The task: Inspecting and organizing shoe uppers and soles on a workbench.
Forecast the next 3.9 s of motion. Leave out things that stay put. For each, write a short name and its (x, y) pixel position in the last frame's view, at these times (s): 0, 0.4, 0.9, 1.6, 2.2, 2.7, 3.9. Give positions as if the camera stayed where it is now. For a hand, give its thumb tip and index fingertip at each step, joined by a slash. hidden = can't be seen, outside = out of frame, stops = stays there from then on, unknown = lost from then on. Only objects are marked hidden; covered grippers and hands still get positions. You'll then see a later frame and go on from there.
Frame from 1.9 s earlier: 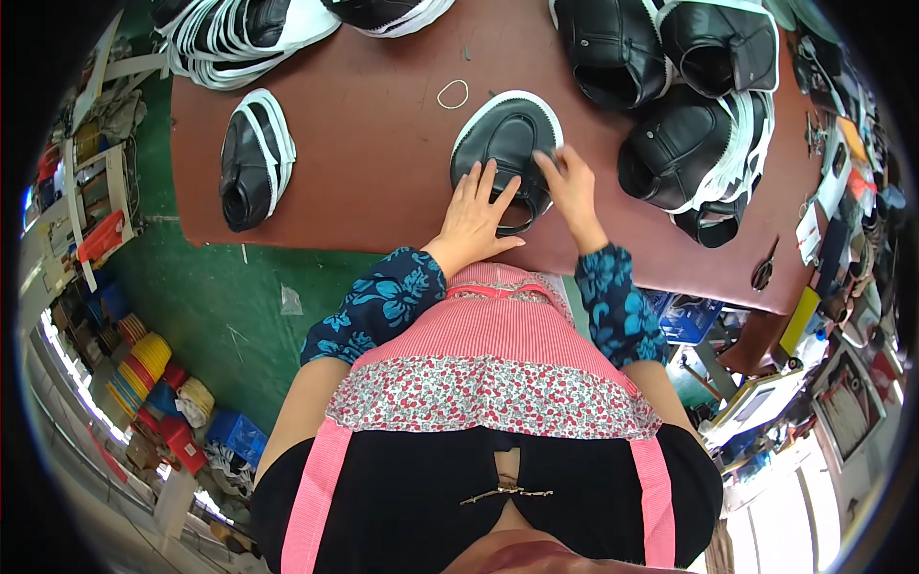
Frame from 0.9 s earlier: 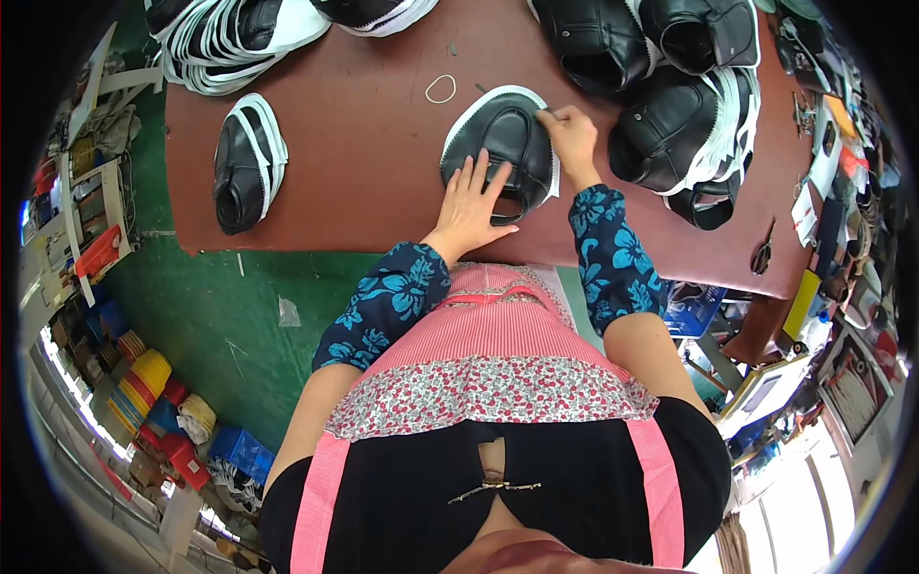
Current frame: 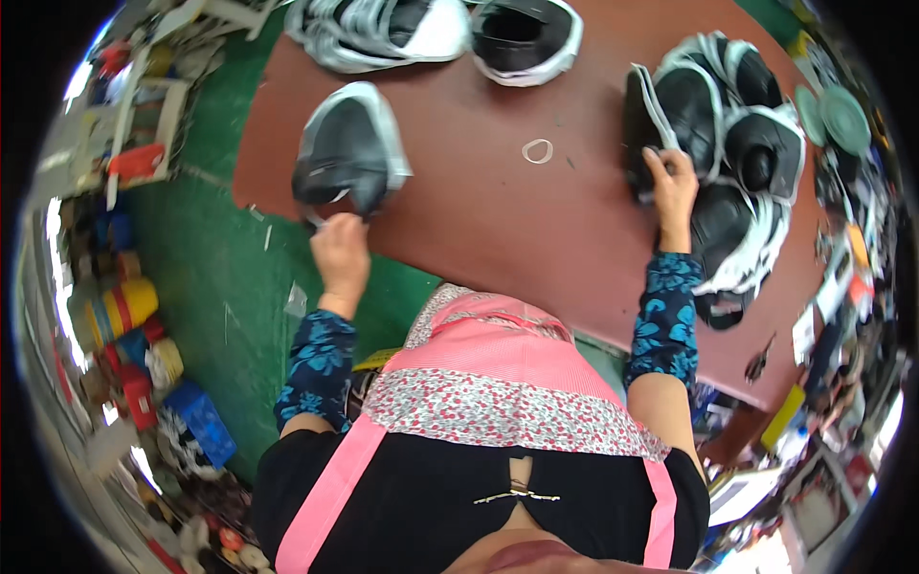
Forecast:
small grey rubber block: hidden (572, 253) (591, 264) (613, 259) (609, 247) (619, 272) (632, 271)
black shoe upper with white edge: (349, 155) (345, 130) (335, 146) stops
black shoe upper with white edge: (649, 132) (552, 212) (556, 213) (570, 213) (568, 207) (578, 215) (620, 262)
left hand: (363, 228)/(360, 220) (343, 175)/(339, 160) (535, 264)/(530, 256) (574, 275)/(562, 256) (568, 253)/(550, 251) (546, 221)/(564, 211) (592, 257)/(602, 249)
right hand: (648, 153)/(657, 162) (581, 237)/(575, 236) (602, 254)/(594, 252) (614, 247)/(611, 254) (599, 245)/(609, 250) (616, 273)/(627, 279) (730, 339)/(737, 337)

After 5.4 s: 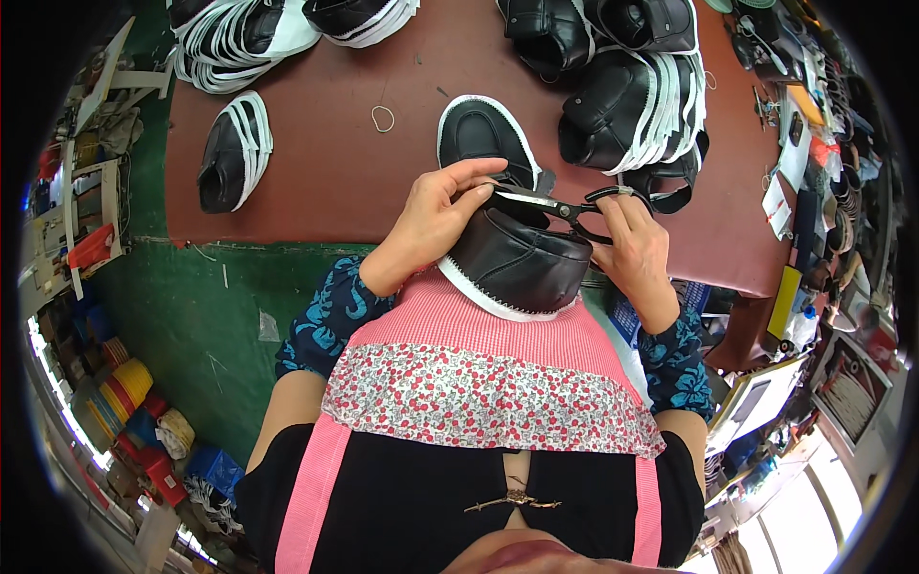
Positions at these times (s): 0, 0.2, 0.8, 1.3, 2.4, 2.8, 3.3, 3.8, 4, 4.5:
black-handled scissors: (567, 211) (569, 208) (573, 202) (686, 250) (700, 237) stops
small grey rubber block: (546, 181) (546, 181) (546, 181) (546, 181) (546, 181) (555, 181) (567, 181) (578, 181) (579, 190) (556, 186)
black shoe upper with white edge: (517, 255) (518, 254) (522, 253) (448, 175) (374, 124) stops
stack of nested black shoe uppers: (622, 112) (622, 112) (622, 112) (622, 112) (622, 112) (610, 110) (466, 158) (481, 160) stops
left hand: (487, 188)/(502, 164) (489, 185)/(504, 162) (494, 187)/(507, 157) (405, 149)/(425, 133) (480, 167)/(480, 142) (617, 177)/(610, 146) (491, 234)/(487, 227) (523, 229)/(505, 224) (515, 228)/(496, 228) (430, 251)/(419, 229)
right hand: (591, 237)/(600, 201) (595, 234)/(602, 198) (585, 222)/(601, 194) (675, 246)/(673, 253) (714, 109)/(703, 105) (656, 127)/(652, 120) (539, 179)/(546, 169) (563, 180)/(572, 178) (561, 189)/(561, 189) (541, 182)/(536, 184)

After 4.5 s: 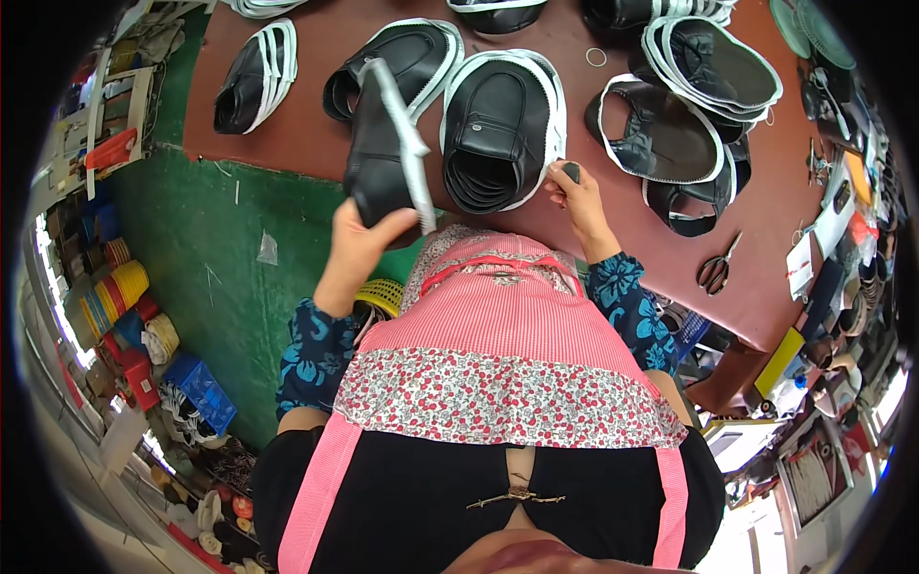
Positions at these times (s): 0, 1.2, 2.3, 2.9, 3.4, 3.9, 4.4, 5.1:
small grey rubber block: (572, 172) (572, 177) (547, 167) (562, 163) (574, 160) (563, 166) hidden hidden
black shoe upper with white edge: (388, 151) (339, 83) (326, 94) stops
black shoe upper with white edge: hidden hidden hidden hidden (385, 154) (451, 149) (448, 133) (451, 129)
left hand: (411, 212)/(406, 187) (341, 132)/(329, 118) (506, 142)/(506, 171) (524, 168)/(514, 179) (381, 168)/(397, 168) (477, 195)/(473, 188) (479, 137)/(490, 144) (493, 141)/(496, 159)
right hand: (556, 165)/(551, 165) (559, 165)/(557, 164) (537, 170)/(545, 176) (528, 124)/(539, 133) (564, 156)/(561, 156) (545, 162)/(548, 170) (511, 99)/(528, 106) (492, 61)/(506, 63)

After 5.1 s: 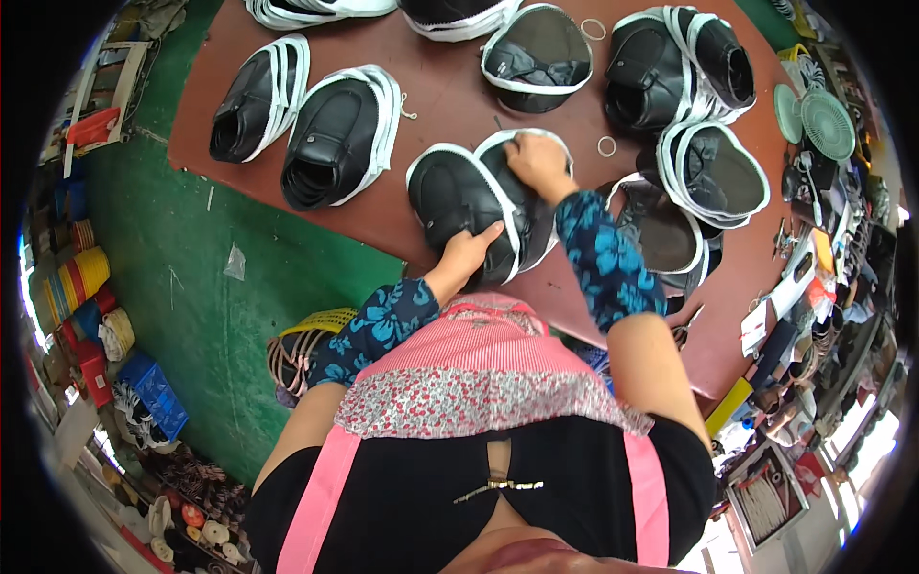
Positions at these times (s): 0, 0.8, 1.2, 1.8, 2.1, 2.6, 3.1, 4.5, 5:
small grey rubber block: hidden (576, 232) (564, 244) (571, 260) (562, 258) (525, 267) (571, 238) (558, 256) (573, 275)
black shoe upper with white edge: (459, 208) (447, 224) (421, 269) (346, 153) stops
pair of nested black shoe uppers: hidden hidden hidden hidden (462, 263) (482, 249) (468, 266) (409, 1) (545, 48)
left hand: (498, 224)/(494, 237) (466, 240)/(476, 242) (424, 291)/(421, 273) (413, 221)/(404, 216) (440, 267)/(447, 262) (453, 275)/(450, 263) (443, 279)/(441, 257) (409, 2)/outside (492, 220)/(511, 199)
right hand: (506, 140)/(517, 141) (564, 220)/(560, 225) (545, 237)/(546, 237) (545, 248)/(547, 249) (536, 245)/(539, 246) (512, 255)/(517, 248) (556, 225)/(560, 224) (547, 246)/(545, 245) (562, 264)/(566, 260)

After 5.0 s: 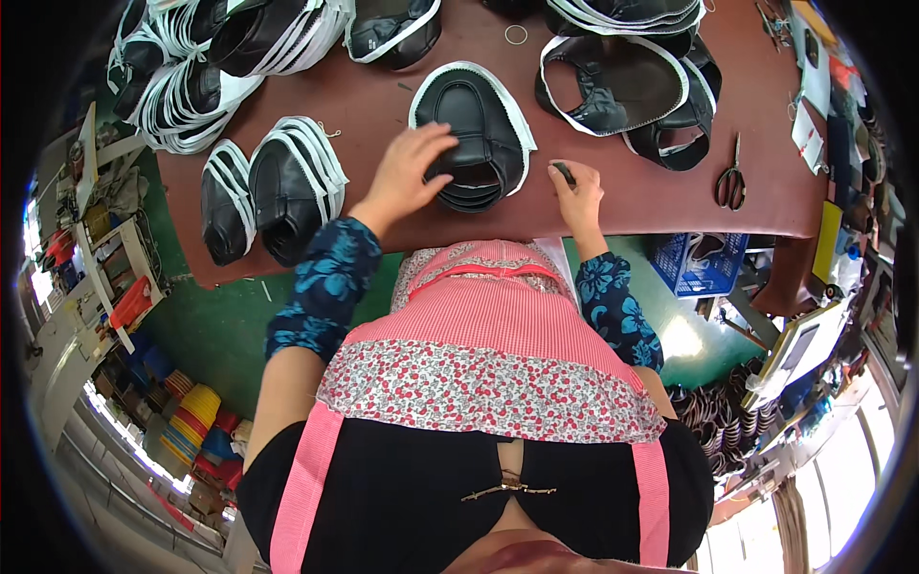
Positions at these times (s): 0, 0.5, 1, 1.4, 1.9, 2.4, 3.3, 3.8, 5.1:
black-handled scissors: (732, 178) (732, 169) (737, 194) (632, 196) (605, 204) (609, 204) (717, 178) stops
black shoe upper with white edge: hidden (512, 189) (551, 218) (567, 246) (558, 256) (561, 258) (431, 208) (474, 143) (365, 207)
left hand: (444, 168)/(445, 139) (478, 148)/(485, 136) (527, 156)/(529, 158) (530, 177)/(526, 174) (509, 185)/(509, 180) (515, 185)/(515, 181) (391, 195)/(405, 174) (456, 170)/(442, 177) (371, 245)/(359, 225)
right hand: (557, 169)/(560, 163) (716, 177)/(734, 178) (720, 194)/(718, 199) (642, 207)/(654, 168) (624, 221)/(632, 181) (625, 222)/(634, 183) (703, 182)/(716, 182) (631, 178)/(635, 167) (537, 147)/(530, 143)

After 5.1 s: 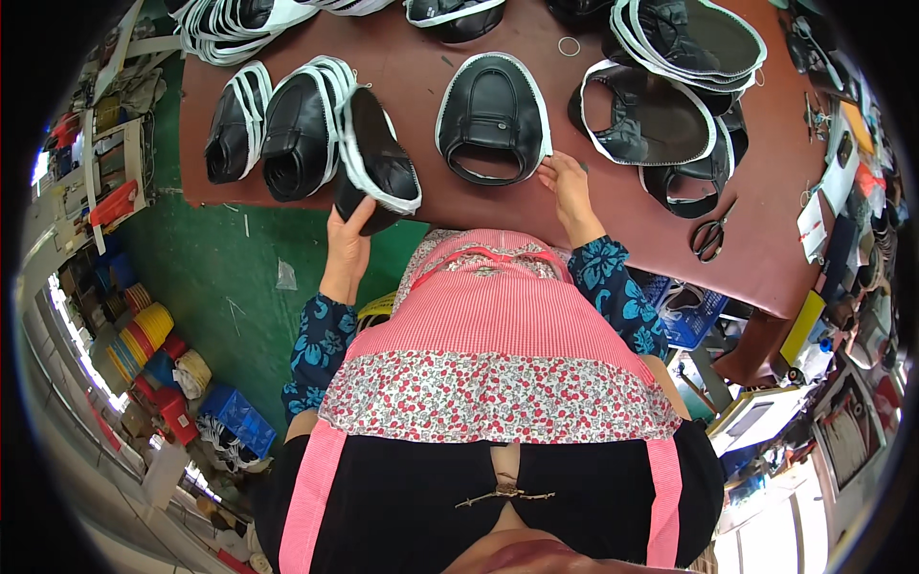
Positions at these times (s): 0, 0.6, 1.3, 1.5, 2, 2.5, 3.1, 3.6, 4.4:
small grey rubber block: hidden (554, 142) (543, 149) (540, 151) (531, 157) (539, 175) (546, 196) (576, 180) (578, 183)
stack of nested black shoe uppers: (492, 119) (492, 119) (492, 119) (492, 119) (477, 120) (419, 145) (396, 118) (292, 113) (292, 113)
black shoe upper with white edge: (376, 161) (457, 146) (442, 130) (321, 154) (289, 114) (289, 114) (289, 114) hidden hidden
black shoe upper with white edge: (455, 16) (455, 16) (455, 16) (455, 16) (455, 16) outside (536, 107) (526, 106) (435, 38)
black shoe upper with white edge: (643, 115) (643, 115) (643, 115) (643, 115) (643, 115) (643, 115) (643, 115) (643, 115) (571, 140)
left hand: (370, 198)/(364, 177) (495, 208)/(487, 184) (476, 184)/(462, 168) (377, 218)/(365, 216) (367, 153)/(336, 140) (430, 212)/(420, 203) (411, 171)/(408, 154) (518, 176)/(512, 161) (417, 100)/(413, 89)
right hand: (555, 155)/(549, 150) (543, 138)/(558, 138) (544, 128)/(557, 135) (564, 139)/(570, 151) (533, 137)/(523, 149) (436, 43)/(445, 36) (559, 179)/(548, 179) (564, 173)/(561, 172) (579, 172)/(563, 169)

